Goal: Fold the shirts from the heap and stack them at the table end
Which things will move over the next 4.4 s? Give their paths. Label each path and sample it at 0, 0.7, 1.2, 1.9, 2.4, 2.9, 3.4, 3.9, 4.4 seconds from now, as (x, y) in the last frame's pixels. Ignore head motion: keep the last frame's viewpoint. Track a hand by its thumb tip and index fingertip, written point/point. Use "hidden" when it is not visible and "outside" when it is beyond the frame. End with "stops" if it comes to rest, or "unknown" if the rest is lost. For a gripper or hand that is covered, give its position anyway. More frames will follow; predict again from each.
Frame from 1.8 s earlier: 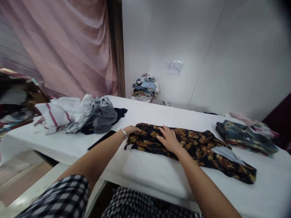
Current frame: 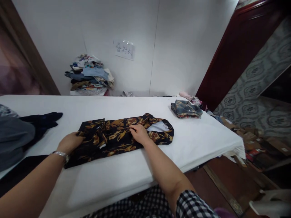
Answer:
right hand: (130, 129)/(127, 127) (156, 123)/(155, 120) (156, 133)/(153, 133) (160, 135)/(156, 134) (158, 133)/(156, 134) (158, 126)/(158, 127) (157, 135)/(158, 131) (150, 131)/(149, 131) (116, 147)/(118, 135)

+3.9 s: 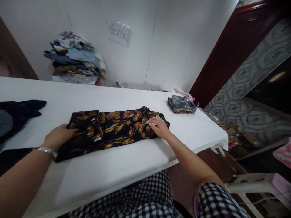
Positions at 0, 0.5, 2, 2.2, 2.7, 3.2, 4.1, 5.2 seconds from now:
black and gold floral shirt: (116, 129) (115, 129) (137, 127) (137, 127) (137, 128) (135, 126) (136, 120) (128, 136)
right hand: (149, 124)/(147, 125) (112, 140)/(113, 129) (135, 122)/(139, 113) (137, 122)/(141, 113) (140, 130)/(142, 118) (146, 138)/(148, 137) (142, 126)/(144, 122) (154, 125)/(152, 124)

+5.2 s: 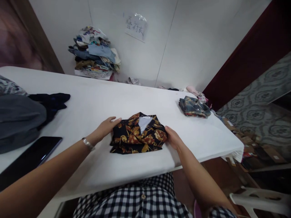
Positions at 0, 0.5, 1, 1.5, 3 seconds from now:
left hand: (122, 119)/(117, 118) (119, 131)/(120, 128) (119, 134)/(117, 129) (129, 119)/(126, 121) (131, 141)/(131, 131)
right hand: (164, 127)/(162, 125) (160, 135)/(161, 122) (158, 135)/(159, 125) (152, 121)/(152, 117) (160, 126)/(157, 124)

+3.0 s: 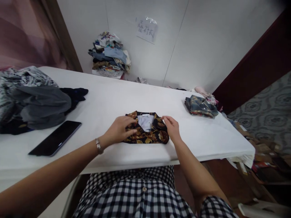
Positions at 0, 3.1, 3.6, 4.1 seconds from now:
black and gold floral shirt: (145, 129) (209, 97) (203, 101) (204, 103)
right hand: (163, 118)/(161, 118) (208, 94)/(208, 92) (195, 103)/(198, 103) (167, 111)/(165, 111)

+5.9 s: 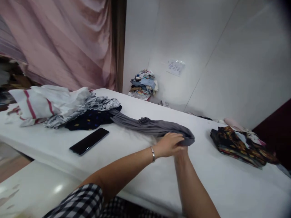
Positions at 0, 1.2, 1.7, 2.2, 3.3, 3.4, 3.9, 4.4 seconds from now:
grey long-sleeved shirt: (155, 127) (158, 134) (158, 135) (155, 131) (157, 127) (157, 126) (162, 129) (154, 134)
left hand: (181, 147)/(183, 141) (158, 153)/(152, 155) (158, 132)/(157, 136) (141, 126)/(139, 127) (137, 107)/(138, 105) (137, 105)/(138, 102) (140, 95)/(142, 93) (148, 134)/(147, 136)
right hand: (185, 134)/(178, 132) (182, 133)/(182, 131) (182, 138)/(183, 134) (192, 135)/(191, 133) (213, 140)/(208, 141) (214, 141)/(210, 141) (224, 132)/(223, 131) (170, 141)/(169, 133)

